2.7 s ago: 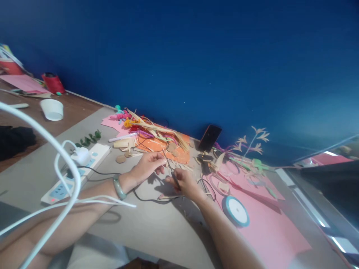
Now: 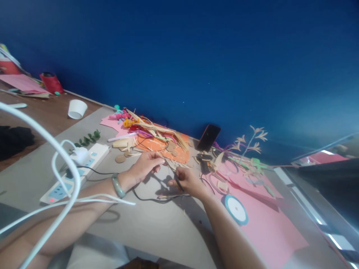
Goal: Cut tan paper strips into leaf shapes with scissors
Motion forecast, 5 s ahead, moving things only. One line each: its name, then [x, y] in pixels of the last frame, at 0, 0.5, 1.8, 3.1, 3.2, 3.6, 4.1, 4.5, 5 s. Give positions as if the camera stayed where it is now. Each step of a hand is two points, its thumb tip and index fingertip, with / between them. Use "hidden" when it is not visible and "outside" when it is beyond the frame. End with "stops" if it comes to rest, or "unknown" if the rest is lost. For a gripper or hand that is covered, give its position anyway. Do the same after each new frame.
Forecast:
black-handled scissors: [176, 176] [191, 162] [190, 162] [178, 172] [177, 173] [176, 173] [176, 173] [177, 172] [187, 163]
tan paper strip: [167, 162] [188, 164] hidden hidden hidden hidden hidden hidden hidden
tan paper strip: hidden hidden [163, 161] [170, 159] [170, 159] [169, 159] [170, 160] [170, 160] [173, 168]
left hand: [165, 160]/[163, 163] [162, 167]/[161, 171] [156, 163]/[160, 163] [168, 158]/[167, 162] [167, 158]/[167, 162] [168, 158]/[167, 161] [168, 158]/[167, 161] [168, 159]/[167, 162] [172, 170]/[171, 171]
right hand: [168, 183]/[180, 181] [182, 161]/[189, 163] [187, 167]/[191, 166] [171, 175]/[182, 176] [170, 176]/[182, 176] [168, 178]/[180, 177] [169, 178]/[181, 177] [170, 176]/[181, 175] [172, 170]/[179, 167]

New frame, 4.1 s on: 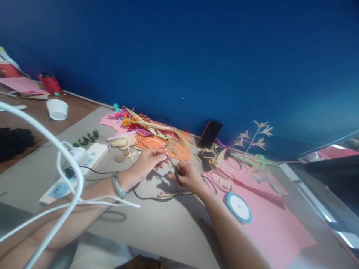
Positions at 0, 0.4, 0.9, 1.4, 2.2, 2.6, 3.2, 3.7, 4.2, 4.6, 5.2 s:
black-handled scissors: [176, 171] [177, 170] [187, 161] [185, 161] [180, 169] [175, 171] stops
tan paper strip: [169, 158] [170, 158] [172, 166] [171, 164] [164, 151] [163, 150] [162, 151] [163, 151] [164, 151] [167, 154] [169, 159]
left hand: [167, 156]/[167, 159] [167, 157]/[166, 161] [172, 168]/[171, 170] [171, 165]/[169, 164] [166, 154]/[162, 157] [165, 156]/[164, 157] [165, 155]/[163, 158] [166, 156]/[163, 158] [166, 156]/[164, 159] [165, 156]/[167, 163] [168, 161]/[168, 168]
right hand: [168, 177]/[181, 175] [169, 174]/[182, 173] [171, 169]/[179, 165] [170, 171]/[178, 166] [172, 173]/[182, 173] [169, 177]/[180, 178] stops

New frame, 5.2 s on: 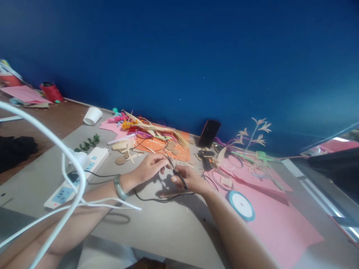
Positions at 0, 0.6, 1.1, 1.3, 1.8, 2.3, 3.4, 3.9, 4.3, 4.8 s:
black-handled scissors: [176, 171] [175, 170] [175, 170] [182, 164] [186, 161] [187, 161] [176, 171] stops
tan paper strip: [168, 160] [168, 160] [168, 160] [169, 162] [170, 168] [170, 165] [162, 152] stops
left hand: [168, 162]/[168, 169] [167, 162]/[168, 169] [167, 162]/[168, 169] [167, 167]/[166, 171] [166, 177]/[168, 178] [167, 168]/[166, 168] [165, 155]/[164, 157] stops
right hand: [169, 179]/[180, 179] [170, 179]/[180, 178] [169, 179]/[181, 179] [171, 172]/[180, 171] [173, 170]/[180, 164] [173, 168]/[180, 164] [169, 179]/[180, 178] stops

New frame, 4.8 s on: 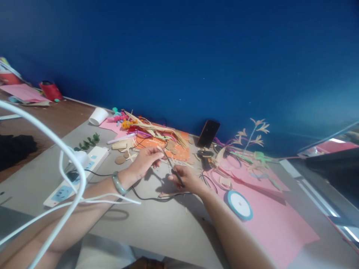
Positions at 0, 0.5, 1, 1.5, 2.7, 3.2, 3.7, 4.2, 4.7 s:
black-handled scissors: [173, 169] [174, 169] [194, 159] [189, 160] [186, 159] [174, 167] [171, 169] stops
tan paper strip: [162, 151] [162, 151] [190, 161] hidden hidden hidden hidden hidden hidden
tan paper strip: hidden hidden hidden hidden [171, 165] [166, 153] stops
left hand: [164, 154]/[162, 157] [164, 153]/[162, 156] [157, 162]/[160, 163] [143, 155]/[144, 159] [171, 168]/[168, 164] [165, 155]/[164, 160] stops
right hand: [167, 176]/[178, 178] [167, 177]/[175, 175] [186, 158]/[192, 158] [189, 167]/[191, 166] [172, 163]/[180, 163] [166, 172]/[173, 173] [162, 174]/[171, 176] stops

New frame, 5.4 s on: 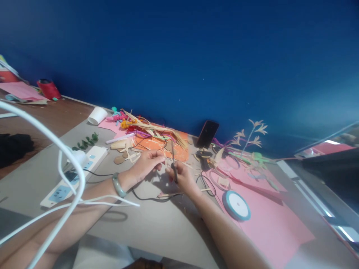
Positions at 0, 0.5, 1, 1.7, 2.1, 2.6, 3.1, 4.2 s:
black-handled scissors: [174, 165] [186, 161] [186, 161] [171, 171] stops
tan paper strip: [167, 159] [169, 167] [170, 163] [162, 153] [162, 154] [162, 154] [163, 154] [166, 159]
left hand: [166, 158]/[164, 162] [167, 170]/[167, 169] [170, 165]/[166, 166] [162, 155]/[162, 157] [162, 155]/[161, 157] [163, 155]/[160, 156] [162, 155]/[164, 161] [165, 158]/[165, 167]
right hand: [165, 169]/[174, 172] [170, 166]/[178, 163] [171, 164]/[179, 164] [163, 179]/[175, 176] [162, 178]/[174, 176] [163, 181]/[175, 178] [165, 179]/[175, 175] [166, 181]/[179, 177]

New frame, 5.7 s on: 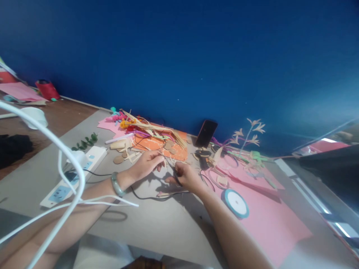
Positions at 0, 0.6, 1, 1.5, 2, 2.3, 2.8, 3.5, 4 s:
black-handled scissors: [174, 173] [174, 172] [182, 161] [184, 163] [182, 163] [177, 162] [172, 169] stops
tan paper strip: [165, 161] [166, 161] [168, 164] [169, 165] [172, 171] [169, 161] [165, 155] stops
left hand: [164, 158]/[163, 165] [164, 158]/[163, 166] [166, 161]/[165, 168] [166, 164]/[172, 162] [171, 169]/[168, 170] [168, 163]/[166, 164] [164, 156]/[162, 156] stops
right hand: [167, 179]/[181, 175] [167, 177]/[180, 176] [170, 166]/[176, 169] [172, 170]/[176, 170] [171, 174]/[172, 172] [171, 169]/[174, 171] [164, 178]/[175, 175] [164, 177]/[176, 176] [165, 177]/[178, 176]

